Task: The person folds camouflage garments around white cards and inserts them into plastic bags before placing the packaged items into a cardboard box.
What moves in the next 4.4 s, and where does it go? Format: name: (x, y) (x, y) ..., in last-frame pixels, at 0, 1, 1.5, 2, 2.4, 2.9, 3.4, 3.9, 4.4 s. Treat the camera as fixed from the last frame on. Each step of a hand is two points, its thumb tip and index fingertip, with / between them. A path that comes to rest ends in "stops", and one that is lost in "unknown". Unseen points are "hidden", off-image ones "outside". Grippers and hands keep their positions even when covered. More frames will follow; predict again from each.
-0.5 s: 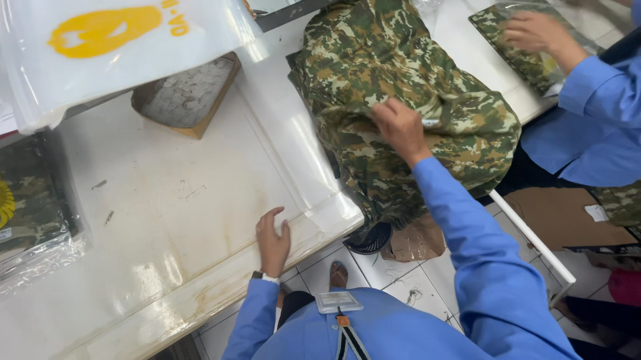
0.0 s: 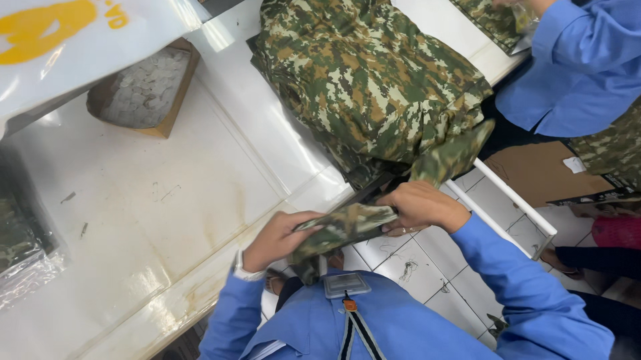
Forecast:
camouflage T-shirt: (351, 224) (172, 257) (218, 274) (171, 228) (192, 205) (197, 231) (185, 233) (207, 237) (207, 230)
left hand: (319, 231)/(329, 226) (37, 272)/(52, 275) (176, 279)/(184, 264) (83, 203)/(73, 186) (113, 236)/(122, 227) (77, 345)/(58, 348) outside outside (125, 271)/(107, 261)
right hand: (389, 234)/(384, 218) (285, 181)/(270, 179) (286, 254)/(288, 251) (275, 274)/(278, 258) (221, 303)/(209, 283) (300, 204)/(302, 194) (313, 166)/(317, 165) (325, 177)/(340, 173) (270, 130)/(268, 111)

